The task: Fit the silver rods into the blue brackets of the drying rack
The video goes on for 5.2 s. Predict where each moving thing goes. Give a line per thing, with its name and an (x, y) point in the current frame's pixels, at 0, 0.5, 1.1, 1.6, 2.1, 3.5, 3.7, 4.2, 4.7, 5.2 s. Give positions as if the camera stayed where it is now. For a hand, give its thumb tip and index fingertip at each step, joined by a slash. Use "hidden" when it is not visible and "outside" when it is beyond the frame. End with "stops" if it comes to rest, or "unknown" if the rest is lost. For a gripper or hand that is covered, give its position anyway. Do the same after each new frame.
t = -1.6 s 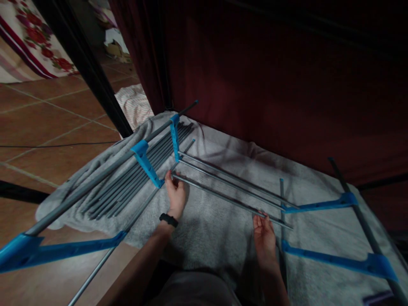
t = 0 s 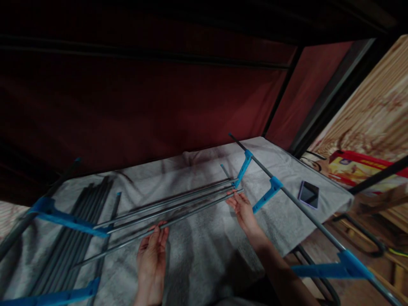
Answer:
silver metal rod: (175, 221) (181, 219) (179, 216) (192, 212) (197, 216) (199, 221) (197, 220) (196, 221) (197, 220) (191, 222)
left hand: (160, 226)/(153, 232) (173, 222)/(169, 226) (166, 224)/(164, 227) (157, 223)/(158, 231) (131, 240)/(113, 244) (157, 244)/(159, 237) (160, 242)/(162, 238) (166, 240)/(162, 236) (166, 245)/(177, 233) (159, 246)/(169, 232)
right hand: (234, 192)/(235, 195) (230, 191)/(230, 192) (230, 189)/(229, 190) (227, 196)/(230, 198) (232, 201)/(234, 201) (230, 205)/(231, 207) (230, 204)/(232, 207) (231, 203)/(232, 206) (228, 204)/(230, 205) (228, 202)/(229, 203)

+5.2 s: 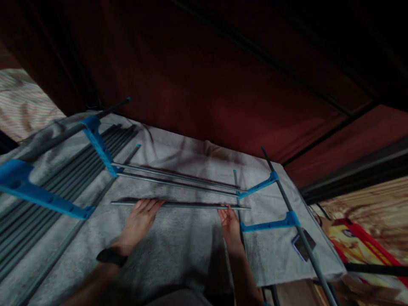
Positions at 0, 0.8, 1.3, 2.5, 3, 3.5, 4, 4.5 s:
silver metal rod: (187, 206) (188, 203) (189, 204) (177, 209) stops
left hand: (152, 210)/(164, 203) (142, 214)/(154, 205) (145, 213)/(156, 204) (156, 214)/(168, 209) (155, 211)/(166, 207) stops

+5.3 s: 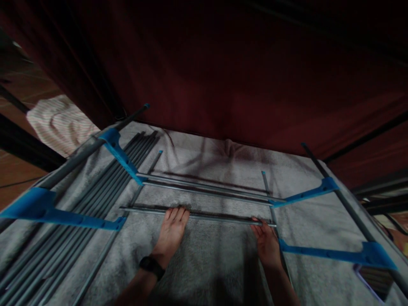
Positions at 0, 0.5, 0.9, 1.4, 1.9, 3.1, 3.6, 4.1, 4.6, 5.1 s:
silver metal rod: (201, 217) (201, 217) (203, 217) (201, 215) (201, 214) (199, 214) (201, 216) (197, 210) (207, 210) (207, 213)
left hand: (179, 219)/(190, 212) (182, 221)/(195, 214) (189, 219)/(195, 216) (182, 215)/(190, 212) (183, 214)/(190, 211) (183, 216)/(191, 212) (191, 218)/(190, 215) (184, 212)/(189, 209) (178, 211)/(184, 207) (179, 214)/(188, 209)
right hand: (262, 221)/(262, 222) (261, 221)/(259, 220) (250, 226)/(249, 222) (254, 222)/(253, 220) (254, 224)/(252, 222) (254, 222)/(251, 220) (252, 223)/(251, 219) (251, 221)/(254, 223) (262, 215)/(263, 223) (261, 218)/(263, 223)

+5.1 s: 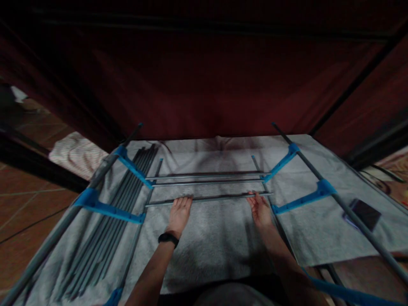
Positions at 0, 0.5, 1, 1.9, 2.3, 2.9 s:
left hand: (187, 205)/(193, 200) (198, 206)/(197, 203) (199, 205)/(198, 205) (195, 204)/(197, 203) stops

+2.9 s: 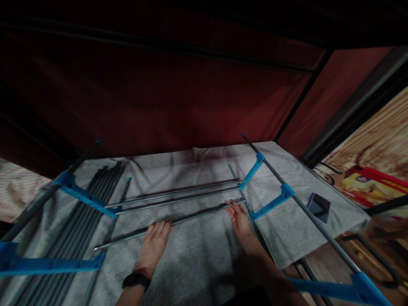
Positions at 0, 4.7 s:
left hand: (169, 229)/(173, 226) (159, 227)/(165, 222)

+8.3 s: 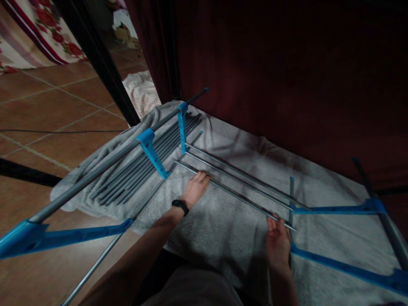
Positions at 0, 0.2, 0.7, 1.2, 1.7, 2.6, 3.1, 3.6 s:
silver metal rod: (225, 190) (227, 190) (230, 191) (235, 193) stops
left hand: (207, 182)/(212, 180) (203, 178)/(208, 177) (200, 175)/(205, 172) (197, 175)/(202, 169) (194, 174)/(198, 167) (194, 175)/(199, 169) (196, 176)/(203, 172) (204, 179)/(210, 179)

